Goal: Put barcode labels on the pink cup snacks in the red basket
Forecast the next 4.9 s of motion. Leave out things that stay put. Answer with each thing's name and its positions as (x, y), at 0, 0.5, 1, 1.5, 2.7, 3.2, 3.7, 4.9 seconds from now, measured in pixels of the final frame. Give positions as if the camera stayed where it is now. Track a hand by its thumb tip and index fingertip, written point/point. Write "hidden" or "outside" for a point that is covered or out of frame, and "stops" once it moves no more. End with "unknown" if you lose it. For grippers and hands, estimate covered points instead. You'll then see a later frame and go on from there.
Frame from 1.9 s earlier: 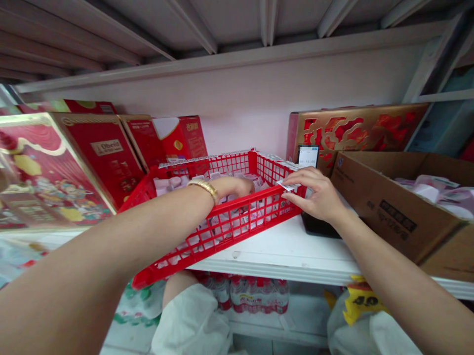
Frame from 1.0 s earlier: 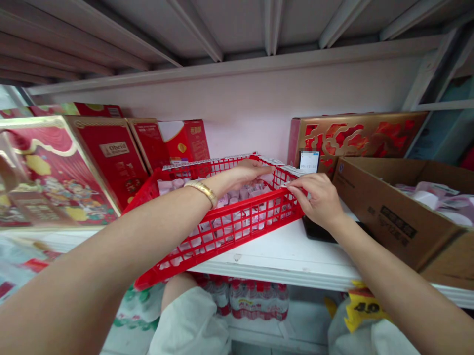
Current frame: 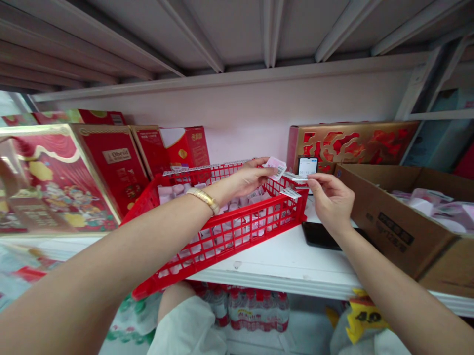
pink cup snack: (276, 168) (275, 169) (280, 175) (278, 175) (282, 177) (283, 175) (350, 168) hidden
white barcode label: (300, 178) (299, 169) (284, 169) (281, 168) (284, 169) (285, 168) (353, 157) hidden
left hand: (279, 172)/(277, 165) (278, 174)/(281, 165) (286, 174)/(288, 170) (279, 171)/(285, 168) (283, 173)/(291, 167) (283, 172)/(291, 167) (350, 162)/(352, 163) (253, 227)/(255, 221)
right hand: (308, 181)/(307, 179) (305, 174)/(304, 169) (294, 172)/(290, 171) (294, 181)/(288, 172) (294, 186)/(287, 173) (295, 186)/(289, 173) (353, 180)/(354, 153) (290, 186)/(286, 189)

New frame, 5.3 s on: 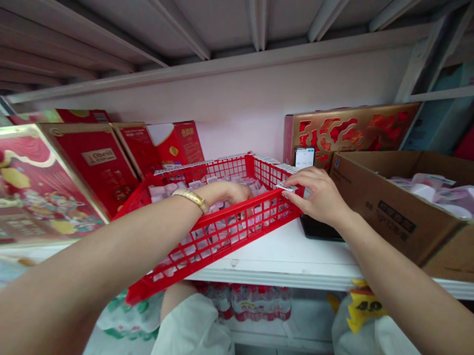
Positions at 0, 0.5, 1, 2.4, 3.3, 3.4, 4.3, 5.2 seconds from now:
pink cup snack: hidden (260, 176) (272, 173) (275, 178) (276, 179) (276, 178) (276, 178) hidden
white barcode label: hidden (285, 182) (293, 169) (279, 170) (281, 170) (281, 170) (280, 171) hidden
left hand: (248, 220)/(251, 214) (263, 178)/(266, 176) (273, 175)/(278, 171) (278, 176)/(285, 173) (278, 176)/(285, 173) (278, 176)/(285, 173) (274, 169)/(282, 170) (359, 154)/(356, 141)
right hand: (284, 191)/(284, 189) (287, 181)/(286, 186) (298, 172)/(295, 167) (292, 182)/(283, 176) (291, 185)/(281, 178) (291, 185)/(282, 178) (282, 188)/(285, 165) (425, 166)/(444, 136)

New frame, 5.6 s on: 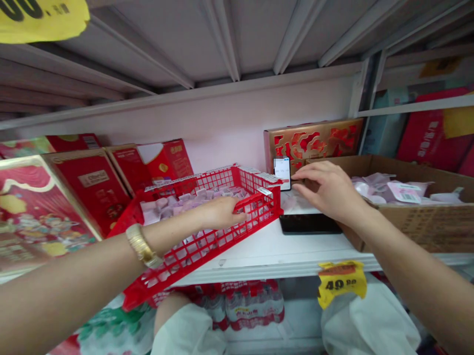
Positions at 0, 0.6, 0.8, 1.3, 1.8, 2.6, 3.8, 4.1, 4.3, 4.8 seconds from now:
black smartphone: (310, 224) (310, 224) (310, 224) (312, 228) (315, 239) (319, 217) (299, 228) stops
left hand: (247, 214)/(238, 212) (232, 219)/(233, 218) (232, 219)/(232, 220) (230, 221)/(230, 222) (230, 222)/(230, 223) (226, 228)/(228, 227) (241, 210)/(243, 209) (240, 228)/(239, 226) (241, 244)/(243, 239) (242, 239)/(239, 232)
right hand: (295, 184)/(292, 181) (281, 192)/(278, 193) (294, 194)/(291, 195) (285, 240)/(284, 221) (303, 266)/(284, 249) (324, 250)/(306, 233) (281, 209)/(276, 209) (285, 210)/(280, 211) (276, 216)/(274, 215) (262, 216)/(262, 221)

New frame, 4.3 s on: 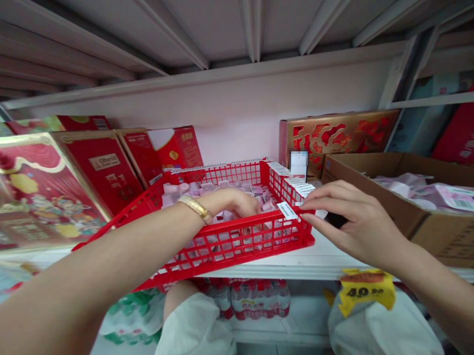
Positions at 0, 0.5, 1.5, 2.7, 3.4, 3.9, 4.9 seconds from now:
pink cup snack: hidden hidden (270, 174) (273, 176) (274, 179) (277, 182) hidden
white barcode label: hidden (282, 207) (292, 171) (290, 170) (279, 169) (281, 171) hidden
left hand: (258, 240)/(259, 234) (259, 235)/(256, 227) (279, 191)/(277, 173) (280, 168)/(282, 169) (281, 173)/(282, 174) (284, 175)/(286, 175) (273, 171)/(281, 169)
right hand: (306, 214)/(303, 213) (287, 212)/(286, 218) (302, 176)/(297, 172) (292, 177)/(286, 169) (281, 173)/(284, 172) (283, 175)/(286, 176) (365, 175)/(362, 178)

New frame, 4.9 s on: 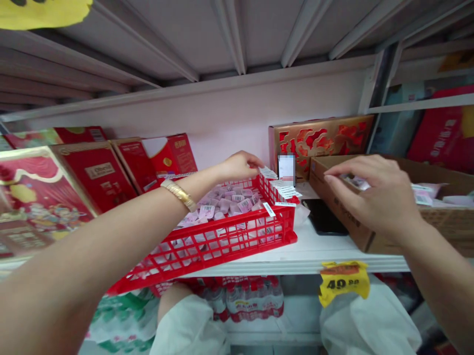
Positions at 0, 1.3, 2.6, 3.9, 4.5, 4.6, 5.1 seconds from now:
pink cup snack: hidden (247, 187) (249, 184) (254, 189) (271, 182) (296, 172) hidden
white barcode label: (269, 209) (273, 192) (253, 178) (257, 180) (273, 173) (298, 162) hidden
left hand: (256, 175)/(264, 173) (248, 190)/(253, 182) (257, 184)/(257, 180) (255, 186)/(256, 180) (268, 184)/(273, 175) (287, 177)/(295, 165) (338, 152)/(350, 135)
right hand: (328, 178)/(327, 181) (276, 195)/(276, 195) (261, 188)/(262, 188) (264, 182)/(261, 184) (279, 175)/(282, 177) (305, 165)/(308, 168) (400, 149)/(406, 139)

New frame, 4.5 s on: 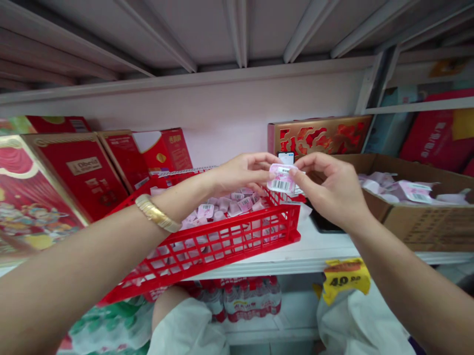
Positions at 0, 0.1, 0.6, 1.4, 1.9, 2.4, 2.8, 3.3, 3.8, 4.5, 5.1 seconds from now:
pink cup snack: (281, 179) (309, 169) hidden hidden hidden hidden hidden hidden hidden hidden hidden
pink cup snack: hidden hidden hidden hidden (258, 204) (274, 177) (276, 187) (278, 183) (278, 185) (272, 184) (270, 185)
white barcode label: (282, 170) (311, 158) hidden hidden hidden hidden hidden hidden hidden hidden hidden
white barcode label: (290, 203) (290, 203) (290, 203) (292, 203) (294, 194) (290, 181) (286, 177) (292, 177) (286, 177) (277, 177) (275, 179)
left hand: (280, 181)/(283, 172) (300, 174)/(307, 162) (347, 150)/(358, 133) (251, 228)/(257, 222) (253, 204)/(257, 199) (262, 178)/(276, 167) (271, 187)/(280, 184) (270, 187)/(281, 173) (271, 193)/(279, 175) (278, 185)/(277, 178) (278, 187)/(273, 177)
right hand: (290, 172)/(292, 174) (319, 161)/(321, 165) (407, 148)/(412, 138) (303, 205)/(303, 202) (305, 194)/(305, 197) (299, 188)/(298, 188) (296, 187)/(295, 185) (299, 187)/(298, 187) (299, 186)/(286, 184) (291, 190)/(278, 188) (281, 187)/(279, 184)

